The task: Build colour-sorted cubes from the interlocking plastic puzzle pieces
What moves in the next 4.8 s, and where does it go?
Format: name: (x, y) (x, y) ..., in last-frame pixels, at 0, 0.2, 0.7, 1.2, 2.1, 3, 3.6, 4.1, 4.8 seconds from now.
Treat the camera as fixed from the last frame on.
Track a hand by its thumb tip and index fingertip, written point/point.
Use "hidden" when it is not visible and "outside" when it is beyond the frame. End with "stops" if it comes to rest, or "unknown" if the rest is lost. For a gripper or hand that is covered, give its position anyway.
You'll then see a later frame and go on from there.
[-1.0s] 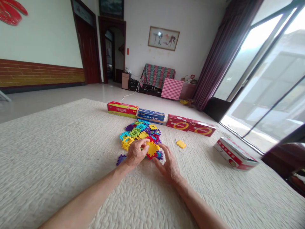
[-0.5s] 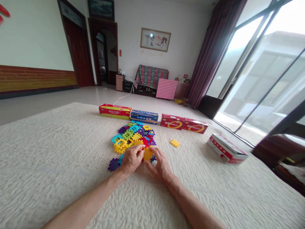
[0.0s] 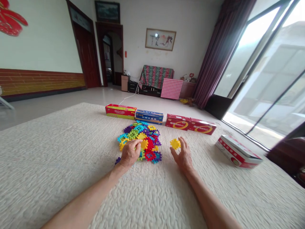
yellow open-frame puzzle tile: (156, 149) (156, 149) (158, 151) (161, 153) (182, 144) (184, 141) (184, 141) hidden hidden
solid yellow puzzle tile: (144, 144) (144, 145) hidden hidden hidden (143, 144) (142, 145) (170, 132) (178, 138)
left hand: (139, 144)/(142, 143) (139, 143)/(142, 141) (153, 152)/(154, 148) (153, 151)/(155, 148) (152, 151)/(154, 147) (141, 138)/(145, 135) (133, 135)/(139, 135) (131, 134)/(137, 133) (124, 133)/(126, 132)
right hand: (171, 147)/(176, 138) (170, 150)/(170, 142) (157, 158)/(154, 148) (167, 159)/(161, 154) (178, 145)/(180, 140) (170, 145)/(168, 139) (146, 149)/(144, 144) (172, 136)/(173, 133) (157, 143)/(155, 140)

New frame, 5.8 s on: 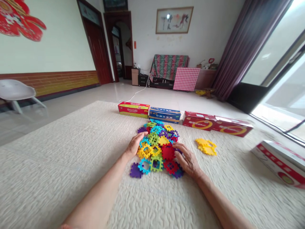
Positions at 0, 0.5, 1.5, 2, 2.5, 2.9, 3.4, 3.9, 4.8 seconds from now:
yellow cut-out puzzle tile: (147, 150) (147, 150) (147, 150) (149, 150) (163, 143) (168, 142) (206, 142) (214, 147) hidden
left hand: (143, 135)/(147, 133) (142, 136)/(145, 135) (139, 137)/(139, 131) (145, 136)/(145, 130) (147, 137)/(147, 132) (147, 141)/(150, 138) (147, 141)/(151, 138) (153, 146)/(157, 144) (155, 151)/(156, 152)
right hand: (177, 152)/(173, 148) (175, 154)/(172, 150) (152, 154)/(153, 145) (151, 149)/(153, 137) (166, 142)/(166, 136) (172, 142)/(173, 137) (209, 141)/(209, 138) (171, 161)/(167, 154) (161, 173)/(159, 165)

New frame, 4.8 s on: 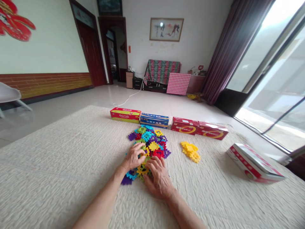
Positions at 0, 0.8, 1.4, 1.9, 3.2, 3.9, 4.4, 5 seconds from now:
yellow arch-hole puzzle tile: (142, 169) (155, 154) (156, 156) (192, 152) (195, 161) stops
solid yellow puzzle tile: (153, 146) (153, 146) (153, 146) (153, 146) (153, 146) (156, 147) (165, 143) (182, 146)
left hand: (143, 155)/(145, 156) (150, 153)/(153, 154) (151, 154)/(155, 155) (141, 144)/(142, 146) (146, 134)/(147, 131) (146, 138)/(142, 140) (147, 134)/(148, 134) (149, 139)/(151, 140)
right hand: (146, 176)/(145, 169) (157, 163)/(160, 152) (158, 164)/(160, 153) (187, 152)/(194, 147) (169, 154)/(167, 152) (156, 149)/(156, 143) (164, 145)/(162, 139) (176, 143)/(175, 137)

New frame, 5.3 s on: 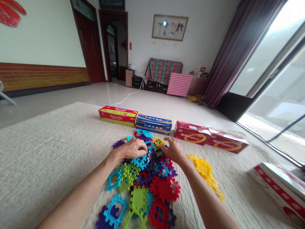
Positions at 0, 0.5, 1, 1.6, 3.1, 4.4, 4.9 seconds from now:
yellow window puzzle tile: (159, 142) (159, 142) (202, 169) hidden hidden hidden hidden
thin yellow square frame tile: hidden hidden hidden hidden (160, 153) (170, 145) (179, 147)
right hand: (162, 146)/(164, 140) (159, 144)/(160, 138) (192, 153)/(192, 145) (168, 147)/(165, 146) (163, 152)/(163, 152) (172, 142)/(174, 142) (181, 143)/(180, 143)

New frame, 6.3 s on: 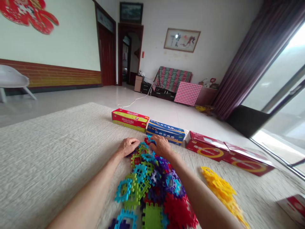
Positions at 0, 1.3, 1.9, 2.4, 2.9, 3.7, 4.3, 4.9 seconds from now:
heap of multicoloured puzzle tiles: (151, 186) (151, 186) (152, 189) (155, 195) (157, 193) (158, 192) (160, 195) (160, 195)
bunch of yellow puzzle tiles: (222, 192) (222, 192) (222, 192) (222, 192) (222, 192) (222, 192) (227, 202) (227, 207)
left hand: (140, 142)/(141, 144) (137, 140)/(139, 143) (134, 167)/(135, 159) (141, 209)/(142, 190) outside/(161, 227) (191, 219)/(199, 202) (218, 178)/(212, 167) (226, 188)/(221, 185)
right hand: (152, 144)/(149, 140) (176, 147)/(171, 146) outside/(190, 205) outside/(188, 212) outside/(186, 216) outside/(219, 217) (246, 218)/(243, 199) (241, 224)/(240, 201)

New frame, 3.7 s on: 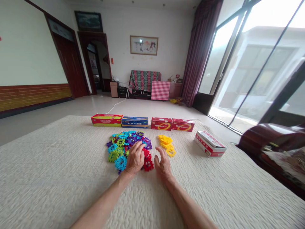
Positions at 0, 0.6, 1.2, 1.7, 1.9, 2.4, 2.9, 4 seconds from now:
bunch of yellow puzzle tiles: (167, 144) (169, 147) (169, 149) (171, 149) (170, 149) (171, 151) stops
left hand: (142, 151)/(146, 145) (165, 137)/(163, 133) (169, 141)/(168, 140) (169, 141)/(169, 141) (169, 140)/(169, 139) (166, 137)/(167, 136) (167, 137)/(169, 137) (170, 137)/(171, 141)
right hand: (157, 156)/(156, 148) (173, 148)/(174, 141) (171, 151)/(172, 143) (176, 152)/(173, 142) (176, 151)/(173, 142) (177, 144)/(177, 140) (177, 144)/(174, 141) (177, 143)/(178, 142)

